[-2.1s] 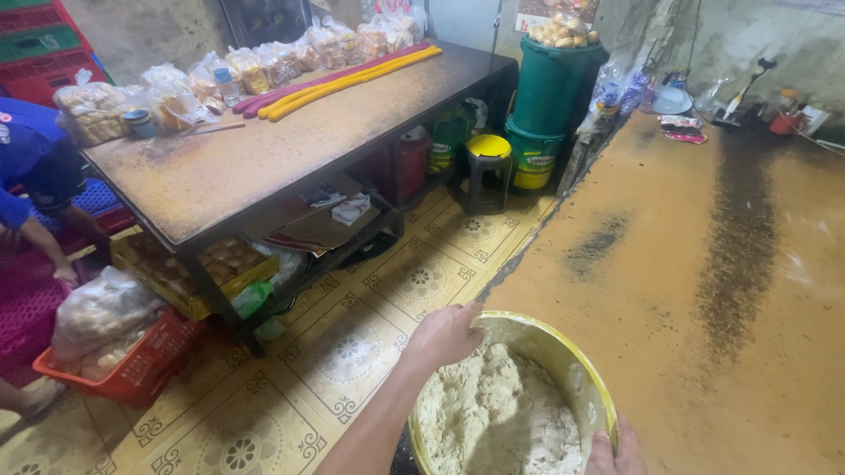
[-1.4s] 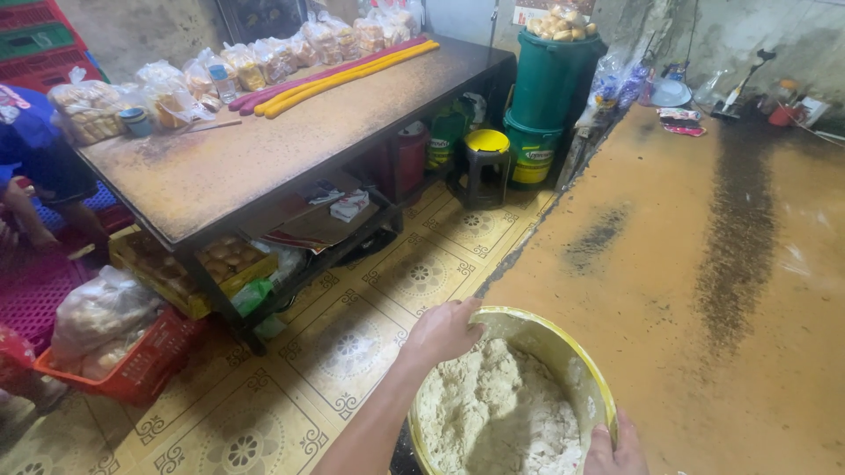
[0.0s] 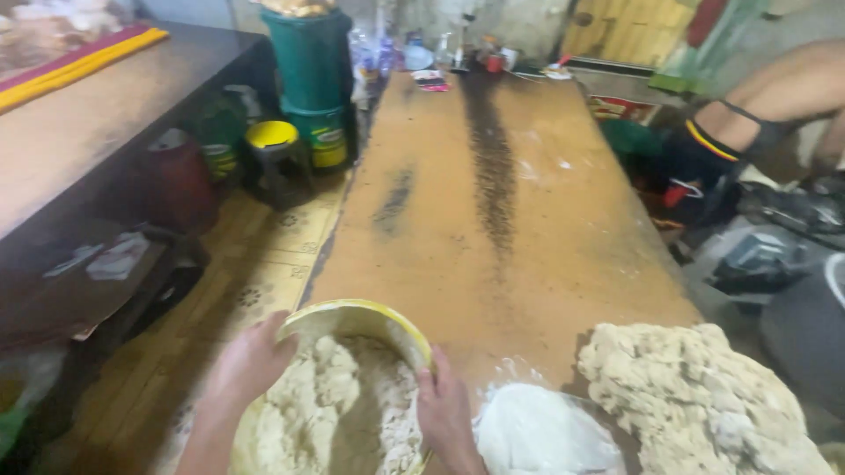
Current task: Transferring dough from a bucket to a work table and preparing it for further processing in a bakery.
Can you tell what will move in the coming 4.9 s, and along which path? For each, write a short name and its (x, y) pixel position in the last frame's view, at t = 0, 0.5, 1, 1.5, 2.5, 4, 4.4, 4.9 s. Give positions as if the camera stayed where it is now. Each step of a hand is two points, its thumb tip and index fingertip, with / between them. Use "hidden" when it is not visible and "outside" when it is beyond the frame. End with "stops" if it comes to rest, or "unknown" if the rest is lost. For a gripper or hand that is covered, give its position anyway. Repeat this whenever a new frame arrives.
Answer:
yellow bucket of dough: (338, 393) (346, 373) (348, 370) (348, 368) (348, 364) (345, 357) stops

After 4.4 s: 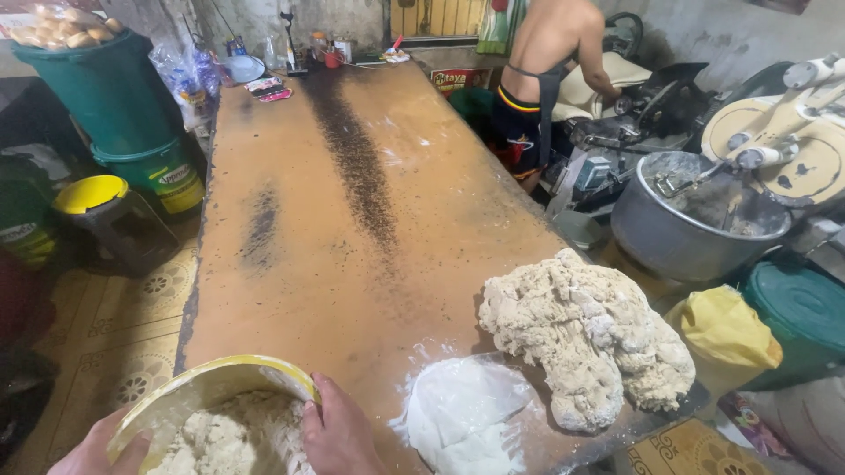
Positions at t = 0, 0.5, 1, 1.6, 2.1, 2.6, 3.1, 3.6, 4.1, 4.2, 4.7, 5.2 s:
yellow bucket of dough: (222, 424) (220, 424) (220, 448) (203, 460) (164, 424) (231, 419) (215, 462) (211, 472) (208, 469) (212, 461) stops
left hand: (145, 430)/(128, 405) (144, 432)/(127, 408) (141, 439)/(123, 415) (103, 462)/(90, 422) (95, 463)/(84, 417) (142, 429)/(139, 395) (132, 435)/(128, 393) (138, 433)/(129, 392) (135, 434)/(129, 396) (139, 431)/(132, 392) stops

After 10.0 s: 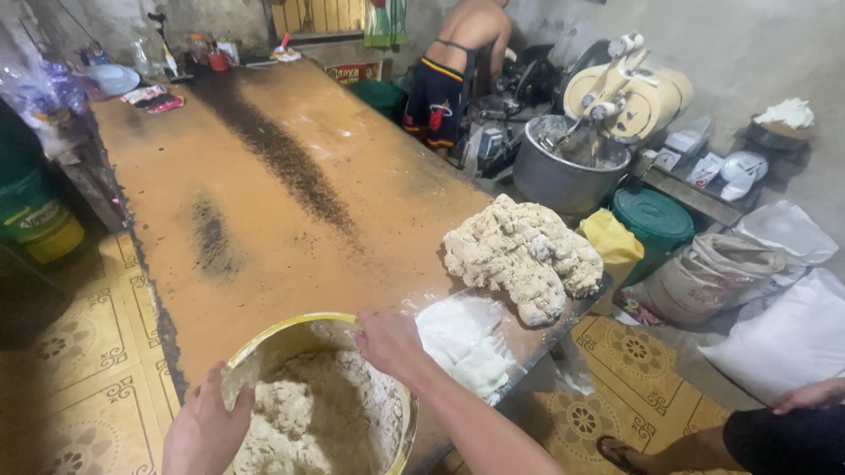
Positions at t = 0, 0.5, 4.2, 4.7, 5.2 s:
yellow bucket of dough: (319, 398) (318, 398) (304, 335) stops
right hand: (356, 331)/(366, 334) (362, 330)/(368, 330) (338, 349)/(345, 329) stops

